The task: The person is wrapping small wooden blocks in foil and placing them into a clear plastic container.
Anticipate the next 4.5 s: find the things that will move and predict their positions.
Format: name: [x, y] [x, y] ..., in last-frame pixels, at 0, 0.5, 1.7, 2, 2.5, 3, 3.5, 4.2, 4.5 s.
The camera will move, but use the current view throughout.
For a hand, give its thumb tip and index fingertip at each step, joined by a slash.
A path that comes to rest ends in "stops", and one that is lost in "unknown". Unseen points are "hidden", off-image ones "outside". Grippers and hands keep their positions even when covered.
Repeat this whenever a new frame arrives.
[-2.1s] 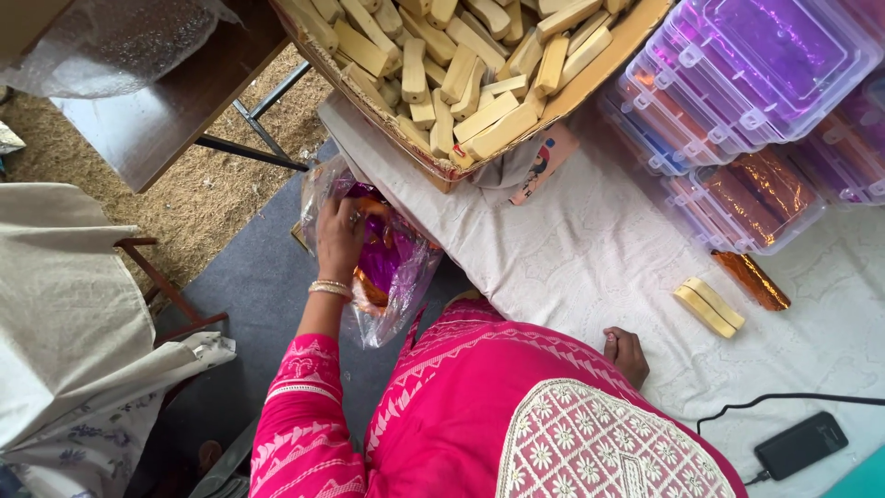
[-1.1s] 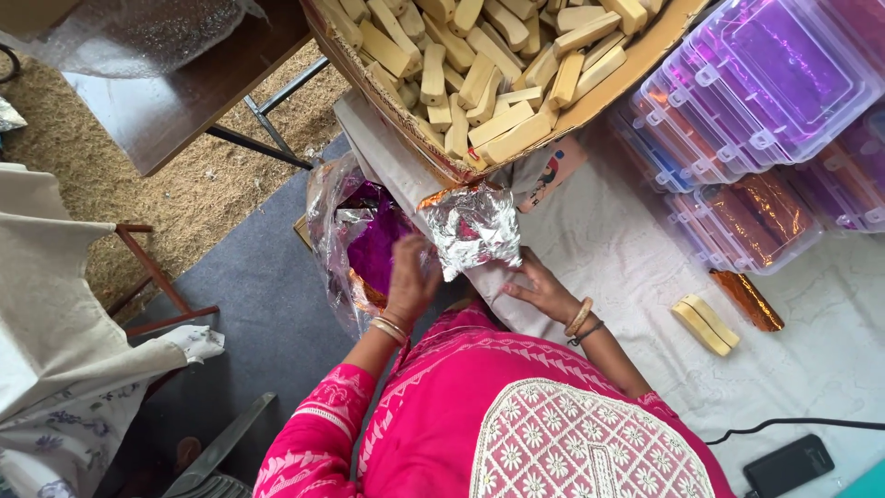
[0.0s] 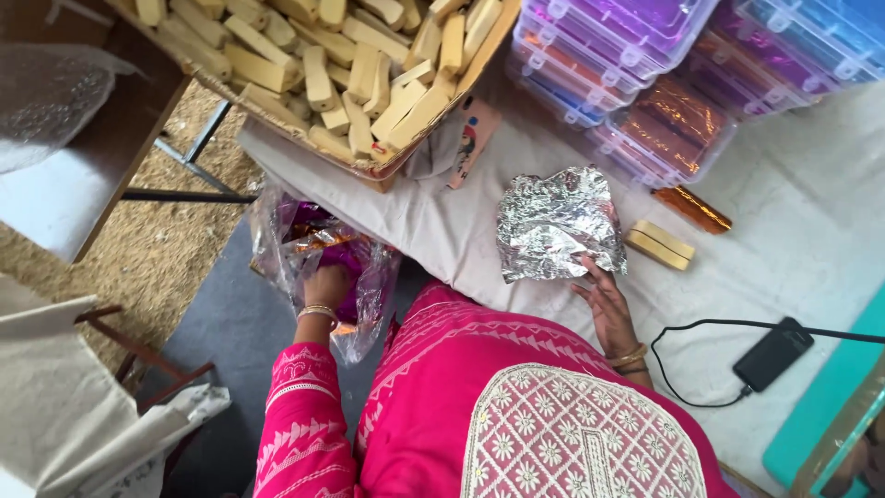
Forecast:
orange and silver foil sheet: [559, 224] [570, 237] [564, 258] [566, 257] [579, 266] [576, 274] [604, 278] [616, 269] [625, 275]
pair of wooden blocks: [660, 245] [660, 245] [660, 245] [655, 254] [694, 299] [671, 307] [619, 274] [618, 269] [621, 280]
left hand: [345, 276]/[343, 277] [345, 288]/[349, 274] [536, 290]/[566, 268] [546, 289]/[569, 274] [581, 321]/[601, 314] [554, 229]/[556, 211] [619, 233]/[618, 225] [614, 245]/[615, 240] [612, 253]/[617, 252]
right hand: [595, 285]/[589, 257] [611, 294]/[599, 269] [664, 293]/[685, 267] [637, 269]/[662, 238] [667, 308]/[700, 297] [646, 318]/[677, 304] [608, 293]/[627, 263] [603, 280]/[632, 258] [638, 281]/[661, 256]

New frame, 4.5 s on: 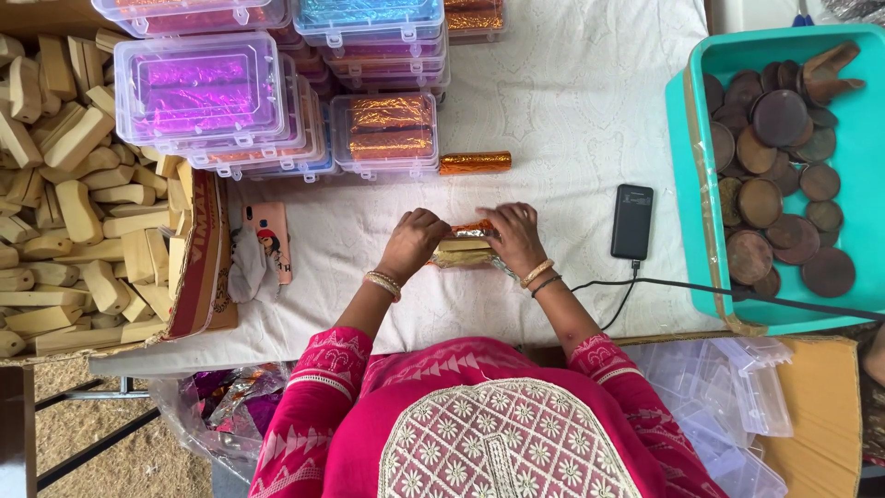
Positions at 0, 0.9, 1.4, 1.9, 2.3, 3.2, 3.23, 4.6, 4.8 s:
left hand: [442, 235]/[445, 231] [430, 265]/[440, 259] [474, 249]/[472, 216] [472, 255]/[465, 216] [470, 254]/[462, 214] [445, 257]/[451, 220] [446, 259]/[451, 220] [457, 257]/[458, 225] [456, 258]/[458, 226]
right hand: [482, 239]/[479, 210] [497, 251]/[492, 244] [497, 252]/[491, 248] [511, 236]/[511, 234] [479, 254]/[473, 221] [482, 258]/[476, 223] [482, 258]/[476, 223] [472, 307]/[468, 273] [484, 284]/[473, 269]

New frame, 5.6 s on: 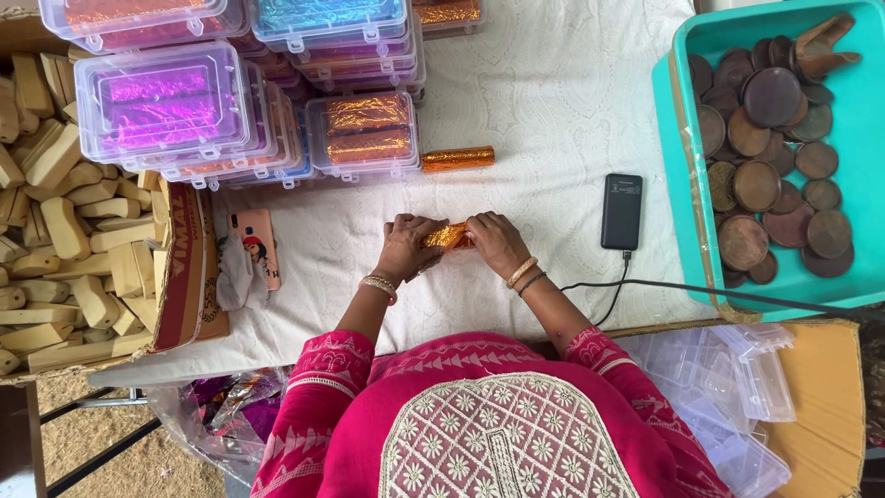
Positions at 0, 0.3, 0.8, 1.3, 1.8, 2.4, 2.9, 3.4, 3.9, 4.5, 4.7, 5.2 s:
left hand: [441, 254]/[446, 223] [436, 248]/[441, 221] [431, 243]/[428, 236] [423, 228]/[413, 228] [425, 232]/[431, 221] [453, 246]/[463, 222] [456, 252]/[462, 222] [455, 249]/[454, 214] [450, 248]/[453, 214] [449, 247]/[455, 215] [452, 246]/[455, 215] [436, 257]/[432, 218]
right hand: [468, 232]/[472, 230] [468, 229]/[472, 228] [465, 228]/[471, 227] [467, 222]/[465, 217] [472, 230]/[455, 224] [493, 220]/[487, 217] [492, 250]/[487, 213] [482, 227]/[479, 211] [471, 225]/[481, 213] [473, 237]/[478, 210] [467, 233]/[463, 206] [452, 246]/[454, 213]

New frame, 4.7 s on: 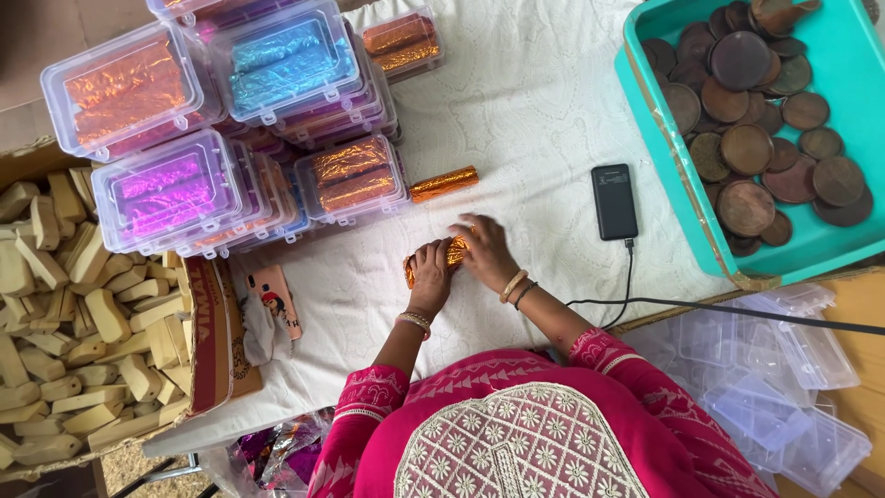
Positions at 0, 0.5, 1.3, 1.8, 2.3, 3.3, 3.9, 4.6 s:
orange and silver foil sheet: [441, 256] [441, 257] [437, 259] [440, 255] [442, 251] [463, 217] stops
left hand: [452, 266]/[448, 236] [438, 279]/[426, 243] [410, 265]/[416, 256] [409, 254]/[412, 248] [439, 250]/[423, 248] [442, 221]/[426, 218] [441, 226]/[425, 221] [432, 216]/[414, 216]
right hand: [463, 251]/[452, 226] [453, 266]/[448, 235] [455, 264]/[449, 233] [454, 265]/[449, 233] [457, 253]/[449, 232] [474, 220]/[480, 194] [481, 333]/[471, 325] [598, 401]/[589, 418]

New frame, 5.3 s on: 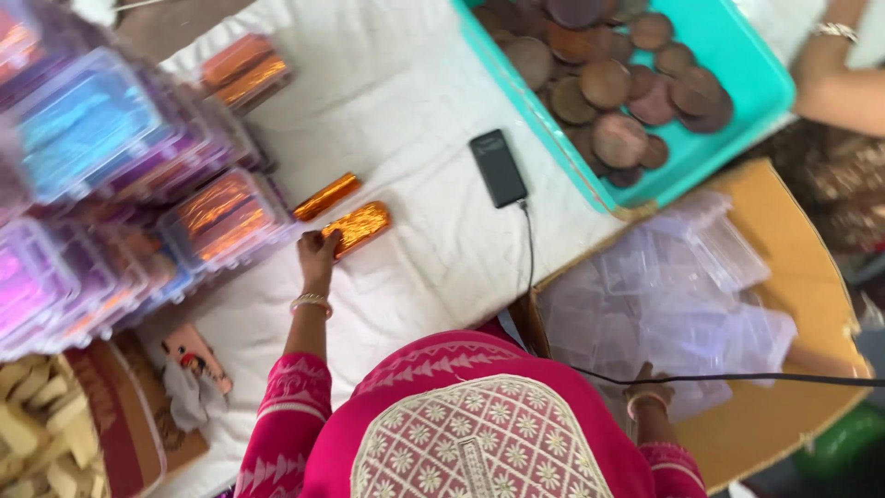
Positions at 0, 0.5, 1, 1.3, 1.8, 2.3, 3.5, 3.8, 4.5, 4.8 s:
clear plastic hinged container: hidden hidden hidden [568, 336] [535, 347] [478, 337] [298, 313] [298, 313] [306, 312] [309, 310]
white wiping cloth: [191, 393] [191, 393] [191, 393] [191, 393] [191, 393] [191, 393] [193, 392] [280, 359] [311, 320] [306, 289]
left hand: [337, 230]/[325, 237] [338, 229]/[324, 233] [334, 241]/[319, 240] [343, 278]/[332, 272] [346, 345]/[350, 340] [364, 355]/[378, 341] [213, 399]/[204, 380] [305, 378]/[302, 368] [301, 352]/[273, 331] [301, 346]/[294, 331]
right hand: [622, 389]/[648, 364] [632, 353]/[626, 337] [582, 363]/[569, 353] [541, 356]/[526, 346] [553, 303]/[539, 286] [524, 336]/[521, 320] [416, 323]/[407, 314] [359, 330]/[339, 322] [315, 360]/[299, 333] [329, 302]/[308, 282]

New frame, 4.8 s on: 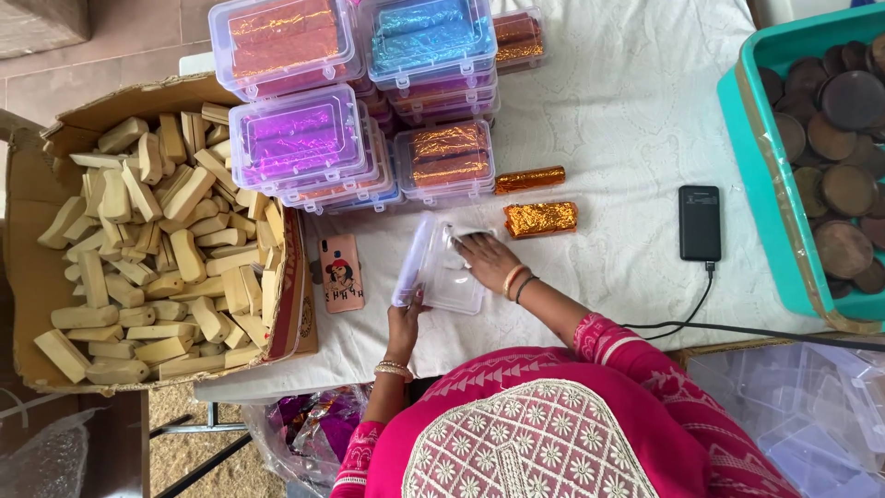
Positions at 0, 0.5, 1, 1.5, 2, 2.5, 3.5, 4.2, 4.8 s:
clear plastic hinged container: [442, 266] [462, 295] [471, 287] [446, 288] [487, 303] [464, 275] [469, 268] [477, 257] [472, 257]
white wiping cloth: [459, 245] [463, 250] [478, 240] [534, 250] [508, 288] [512, 286] [497, 287] [487, 300] [488, 291]
left hand: [421, 294]/[417, 278] [437, 303]/[442, 300] [444, 303]/[447, 297] [407, 281]/[417, 282] [458, 273]/[453, 259] [422, 265]/[434, 267] [433, 263]/[432, 261] [495, 316]/[490, 295] [463, 290]/[448, 268]
right hand: [468, 266]/[457, 240] [461, 253]/[470, 240] [488, 257]/[477, 244] [534, 255]/[533, 247] [504, 287]/[488, 284] [526, 285]/[518, 273] [497, 318]/[493, 309] [492, 310]/[493, 294] [503, 298]/[502, 288]

